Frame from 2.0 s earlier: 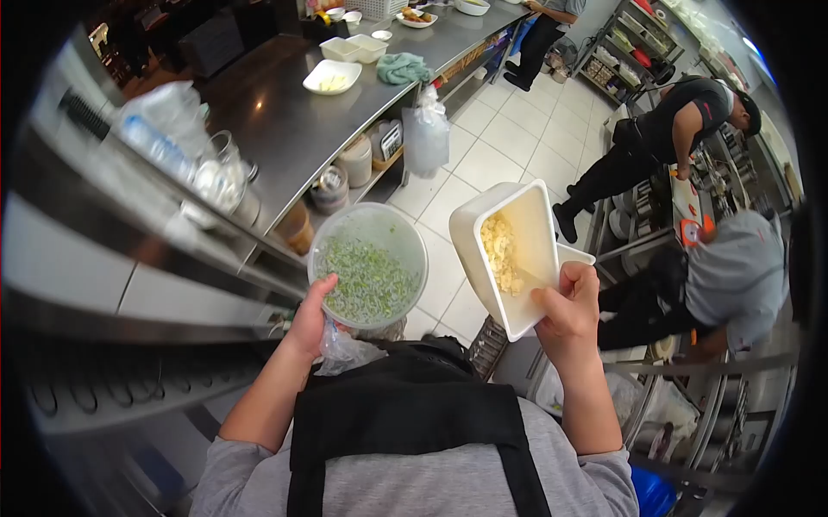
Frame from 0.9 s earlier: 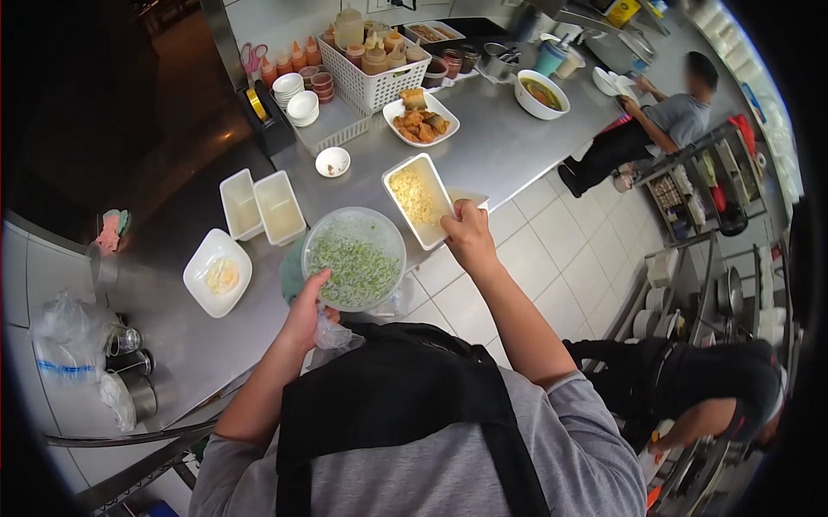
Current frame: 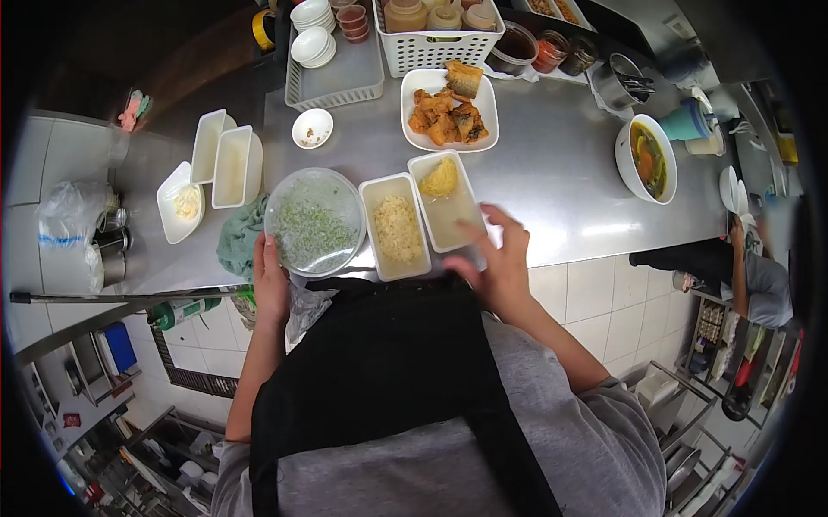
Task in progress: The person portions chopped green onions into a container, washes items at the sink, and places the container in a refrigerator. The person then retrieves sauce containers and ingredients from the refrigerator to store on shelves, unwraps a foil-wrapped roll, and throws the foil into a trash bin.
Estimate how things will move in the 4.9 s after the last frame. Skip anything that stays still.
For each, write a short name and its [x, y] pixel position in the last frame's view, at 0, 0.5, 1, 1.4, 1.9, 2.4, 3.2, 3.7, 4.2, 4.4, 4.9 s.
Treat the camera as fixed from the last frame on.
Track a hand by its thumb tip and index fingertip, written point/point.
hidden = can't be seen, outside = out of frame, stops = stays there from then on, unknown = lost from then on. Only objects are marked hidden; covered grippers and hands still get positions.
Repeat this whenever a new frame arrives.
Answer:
round clear tub of chopped green onions: [317, 224] [312, 230] [312, 230] [312, 230] [312, 230] [330, 254] [291, 288] [300, 270] [325, 263] [322, 270] [321, 261]
round clear plastic lid: [316, 221] [310, 228] [310, 228] [310, 228] [310, 228] [328, 253] [286, 288] [296, 270] [322, 263] [320, 270] [319, 260]
white rectangular tub of chopped garlic: [396, 227] [396, 227] [403, 229] [534, 43] [601, 20] [578, 11] stops
crumpled clear plastic bag: [305, 308] [298, 305] [287, 302] [288, 303] [256, 275] [223, 244] [197, 270] [212, 267] [237, 218] [231, 225] hidden
left hand: [267, 237]/[271, 232] [272, 246]/[260, 235] [268, 242]/[263, 233] [267, 240]/[266, 235] [256, 212]/[244, 200] [319, 215]/[298, 203] [271, 265]/[241, 247] [257, 213]/[254, 222] [324, 204]/[324, 202] [319, 209]/[321, 206] [281, 198]/[279, 208]
right hand: [443, 268]/[453, 232] [457, 226]/[464, 188] [386, 184]/[387, 177] [571, 54]/[563, 28] [613, 13]/[631, 22] [304, 155]/[298, 186] [277, 225]/[274, 236] [307, 235]/[303, 223] [308, 191]/[308, 194] [300, 206]/[296, 212] [299, 216]/[293, 217]

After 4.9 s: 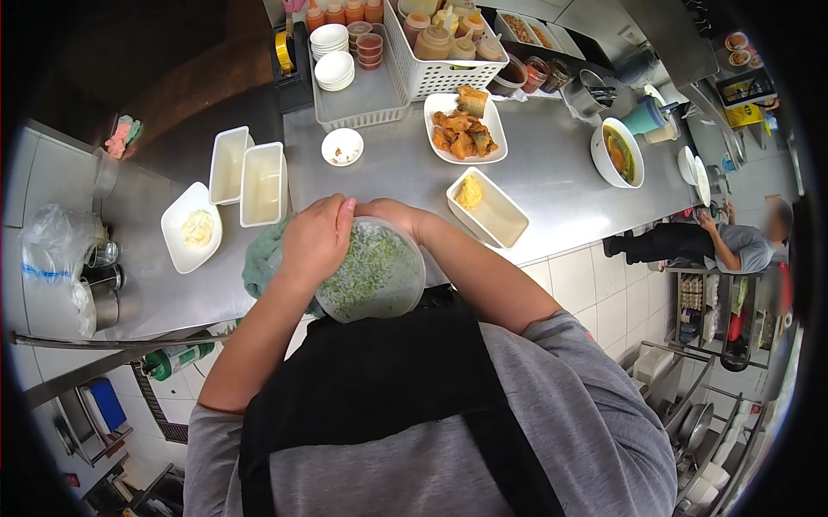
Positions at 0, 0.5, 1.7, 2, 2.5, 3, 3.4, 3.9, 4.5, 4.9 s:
round clear tub of chopped green onions: [370, 270] [372, 277] [380, 258] [382, 261] [371, 271] [384, 253] [377, 264] [379, 266] [377, 269] [373, 271]
round clear plastic lid: [370, 269] [372, 277] [380, 258] [382, 260] [370, 270] [384, 253] [376, 263] [379, 265] [377, 268] [372, 270]
crumpled clear plastic bag: hidden hidden [278, 251] [291, 237] [273, 251] [278, 248] [282, 246] [278, 240] [273, 241] [267, 243]
left hand: [351, 202]/[340, 214] [337, 218]/[329, 225] [375, 219]/[355, 220] [398, 224]/[375, 213] [379, 235]/[362, 223] [352, 219]/[334, 219] [385, 214]/[363, 215] [387, 212]/[362, 207] [381, 219]/[359, 215] [374, 225]/[353, 215]
right hand: [351, 226]/[338, 230] [344, 223]/[338, 237] [370, 183]/[352, 212] [368, 193]/[350, 207] [348, 219]/[339, 229] [369, 180]/[355, 202] [364, 194]/[352, 209] [355, 199]/[344, 212] [340, 224]/[335, 228] [331, 228]/[325, 229]

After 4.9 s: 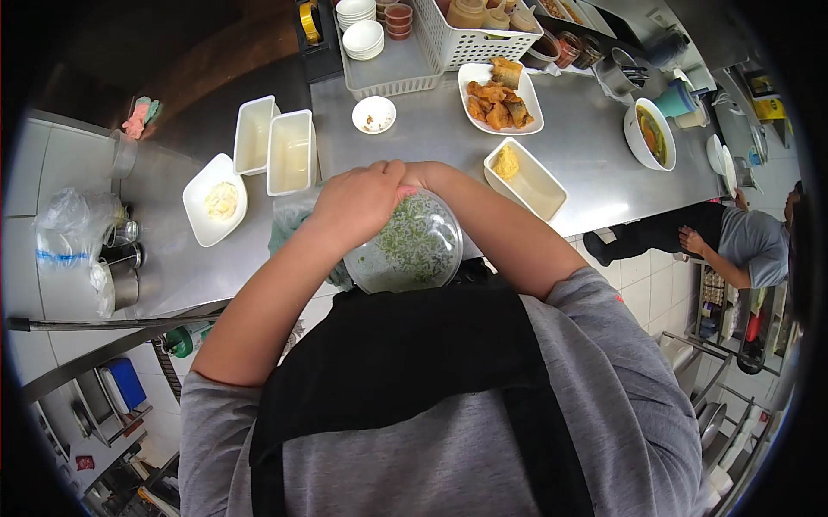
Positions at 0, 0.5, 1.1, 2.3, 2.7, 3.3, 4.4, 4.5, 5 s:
round clear tub of chopped green onions: [406, 242] [405, 234] [398, 230] [390, 241] [425, 180] [409, 142] [324, 91] [327, 89] [373, 91]
round clear plastic lid: [406, 240] [405, 233] [398, 230] [379, 246] [337, 302] [322, 261] stops
white rectangular plastic tub: [292, 153] [292, 153] [292, 153] [292, 153] [292, 153] [292, 153] [372, 205] [369, 207] [356, 216]
crumpled clear plastic bag: [296, 211] hidden hidden [286, 229] [277, 240] [299, 291] stops
left hand: [412, 191]/[389, 180] [406, 180]/[380, 186] [398, 178]/[376, 178] [399, 203]/[382, 187] [348, 316]/[352, 300] [284, 204]/[277, 197] [326, 242]/[293, 221] [325, 243]/[291, 222] [327, 264]/[294, 240]
right hand: [363, 195]/[357, 197] [381, 191]/[377, 194] [380, 177]/[375, 190] [389, 179]/[376, 186] [459, 170]/[442, 151] [449, 138]/[443, 123] [444, 100]/[383, 13] [456, 101]/[393, 11] [436, 84]/[430, 42]

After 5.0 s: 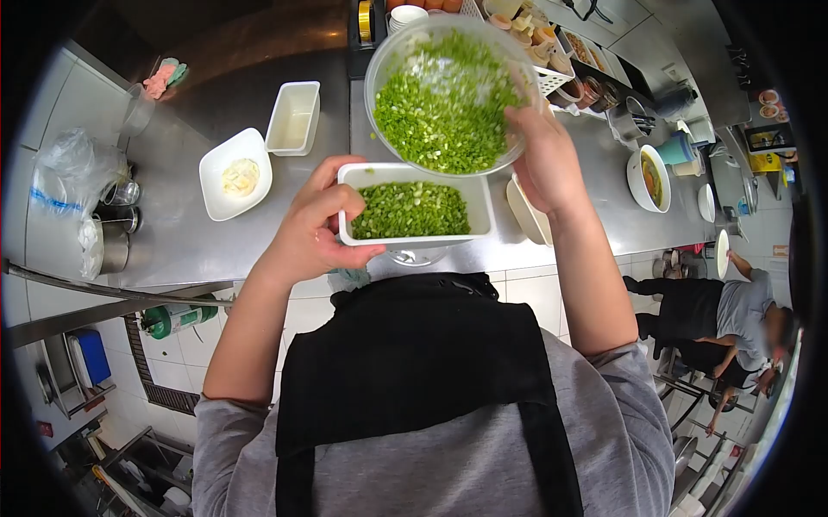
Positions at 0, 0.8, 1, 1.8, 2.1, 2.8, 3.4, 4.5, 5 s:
round clear tub of chopped green onions: [450, 97] [470, 147] stops
round clear plastic lid: [415, 255] [415, 255] [415, 255] [430, 233] [451, 225] [475, 138] [476, 146] stops
white rectangular plastic tub: [414, 207] [357, 146] [376, 148] [377, 146] [377, 146] [377, 146] [377, 146] [564, 20] [570, 42]
crumpled clear plastic bag: [348, 277] [348, 277] [348, 277] [369, 293] [391, 291] [444, 196] hidden hidden hidden
left hand: [379, 249]/[354, 217] [360, 191]/[331, 181] [373, 190]/[348, 167] [382, 245]/[385, 250] [385, 234]/[389, 240] [443, 137]/[431, 116] [432, 203]/[415, 164] [364, 249]/[380, 232] [327, 146]/[320, 119]
right hand: [513, 105]/[507, 68] [475, 211]/[485, 193] [458, 261]/[445, 243] [441, 289]/[437, 278] [468, 278]/[463, 268] [500, 117]/[500, 100] [416, 149]/[396, 94] [550, 25]/[575, 34] [586, 153]/[586, 139]

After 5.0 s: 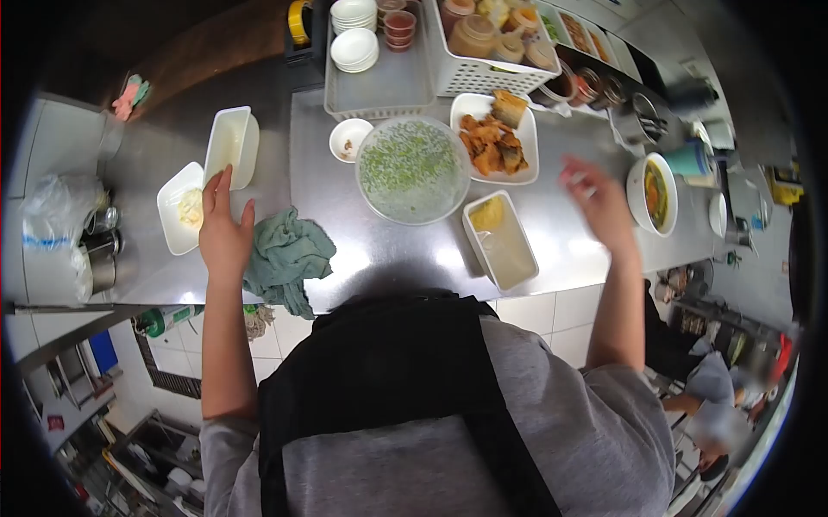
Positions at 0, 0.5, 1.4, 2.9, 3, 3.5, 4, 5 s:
white rectangular tub of yellow shredded ginger: [501, 240] [471, 287] [265, 381] [97, 419] [96, 417] [64, 368] [45, 350] [32, 301]
white rectangular plastic tub: [232, 147] [292, 212] [229, 297] hidden hidden hidden hidden hidden
left hand: [244, 196]/[231, 169] [296, 260]/[292, 242] [262, 423]/[202, 371] [227, 480]/[236, 482] [205, 469]/[213, 472] [97, 425]/[99, 426] [108, 403]/[112, 406] [34, 351]/[31, 349]
right hand: [561, 182]/[566, 160] [499, 304]/[498, 303] [270, 356]/[245, 350] [99, 421]/[88, 414] [96, 418]/[86, 411] [67, 373]/[59, 363] [46, 352]/[41, 345] [32, 304]/[28, 296]

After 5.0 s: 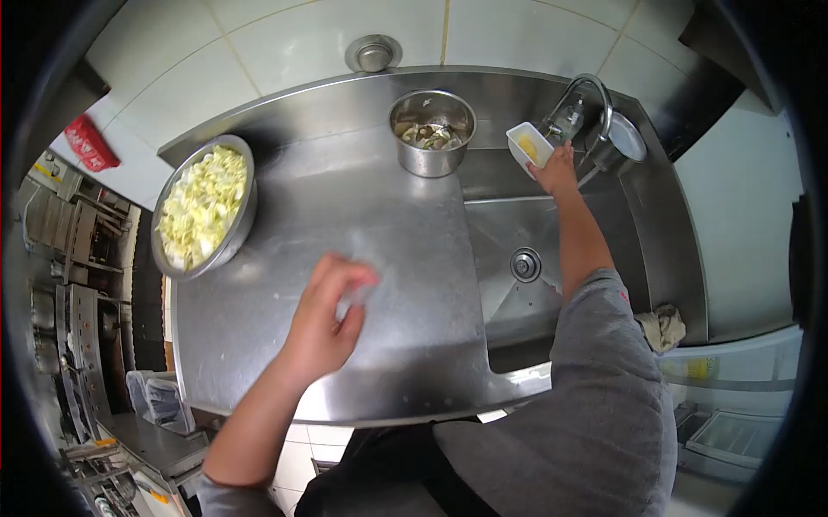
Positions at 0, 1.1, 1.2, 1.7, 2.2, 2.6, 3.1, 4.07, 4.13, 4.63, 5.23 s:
white rectangular tub of yellow shredded ginger: [530, 147] [538, 169] [534, 172] [559, 199] [563, 190] [567, 178] [448, 225] [387, 262] stops
left hand: [351, 305]/[368, 283] [285, 371]/[270, 343] [280, 374]/[264, 347] [282, 396]/[265, 373] [281, 413]/[266, 388] [273, 411]/[246, 388] [314, 394]/[306, 369] [526, 249]/[526, 242] [542, 229]/[540, 225] [514, 294]/[536, 272] [379, 294]/[353, 248]
right hand: [529, 164]/[560, 147] [548, 187]/[560, 157] [544, 191]/[555, 161] [561, 217]/[577, 197] [564, 207]/[582, 184] [571, 198]/[586, 172] [470, 248]/[455, 204] [568, 147]/[559, 146] [568, 150]/[559, 151] [554, 146]/[559, 145] [518, 289]/[526, 279]

